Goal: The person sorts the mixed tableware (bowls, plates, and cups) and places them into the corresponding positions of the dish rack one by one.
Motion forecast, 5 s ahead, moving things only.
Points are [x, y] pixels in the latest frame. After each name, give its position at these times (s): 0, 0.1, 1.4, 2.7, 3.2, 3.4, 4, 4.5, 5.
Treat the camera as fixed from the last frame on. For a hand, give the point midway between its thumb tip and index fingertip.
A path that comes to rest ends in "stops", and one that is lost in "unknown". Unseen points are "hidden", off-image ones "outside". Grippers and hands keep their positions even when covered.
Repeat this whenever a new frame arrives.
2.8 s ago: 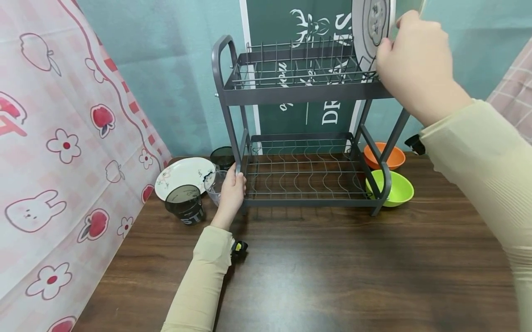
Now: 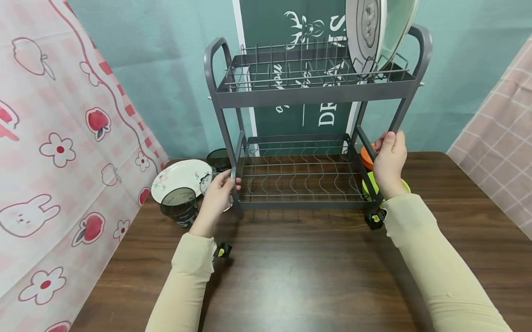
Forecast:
dark translucent cup with lettering: [180, 207] [180, 207] [180, 207] [179, 203] [174, 205] [172, 201] [179, 191] [198, 186] [237, 178]
left hand: [235, 174] [234, 176] [172, 206] [181, 209] [176, 210] [174, 206] [184, 192] [205, 185] [241, 180]
right hand: [395, 133] [395, 133] [395, 133] [394, 132] [394, 132] [394, 132] [399, 130] [396, 142] [338, 162]

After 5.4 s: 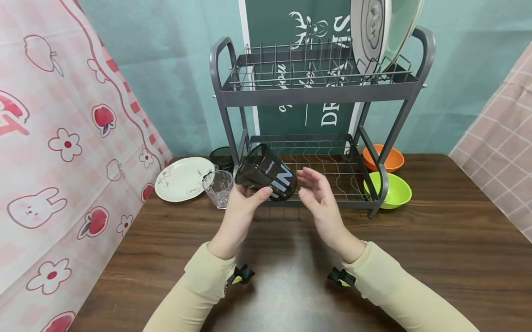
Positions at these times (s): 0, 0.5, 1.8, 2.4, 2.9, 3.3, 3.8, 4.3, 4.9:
dark translucent cup with lettering: [266, 173] [279, 178] [333, 152] [334, 148] [336, 150] [338, 154] [337, 154] [339, 154] [343, 153]
left hand: [270, 176] [282, 182] [238, 141] stops
right hand: [308, 179] [305, 180] [353, 146] [345, 134] [342, 136] [341, 140] [341, 138] [341, 138] [351, 128]

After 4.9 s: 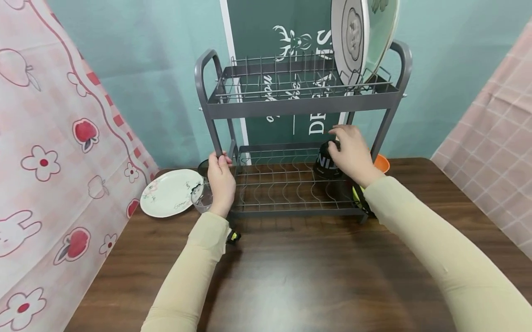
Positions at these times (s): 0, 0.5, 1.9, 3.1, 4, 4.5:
left hand: [227, 153] [225, 154] [186, 162] [159, 197] [168, 205] [173, 213]
right hand: [337, 136] [385, 133] [385, 138] [386, 138] [388, 144] [383, 132]

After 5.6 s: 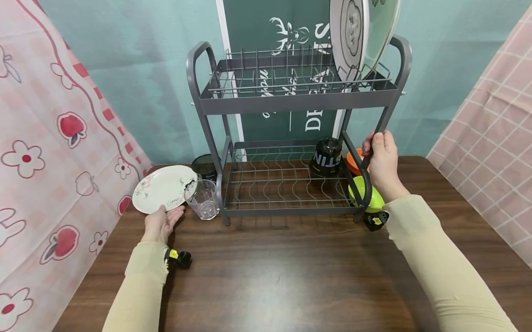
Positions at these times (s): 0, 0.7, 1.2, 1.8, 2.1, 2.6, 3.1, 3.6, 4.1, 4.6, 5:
white floral plate: [165, 189] [161, 191] [141, 186] [148, 194] [157, 200] [181, 205] [224, 210] [266, 206] [279, 211] [290, 213] [301, 208]
left hand: [164, 208] [157, 209] [138, 208] [139, 222] [146, 233] [164, 241] [199, 239] [240, 231] [254, 233] [265, 233] [266, 221]
right hand: [381, 134] [382, 134] [382, 133] [389, 134] [390, 141] [368, 154] [337, 180] [321, 200] [322, 210] [329, 220] [338, 219]

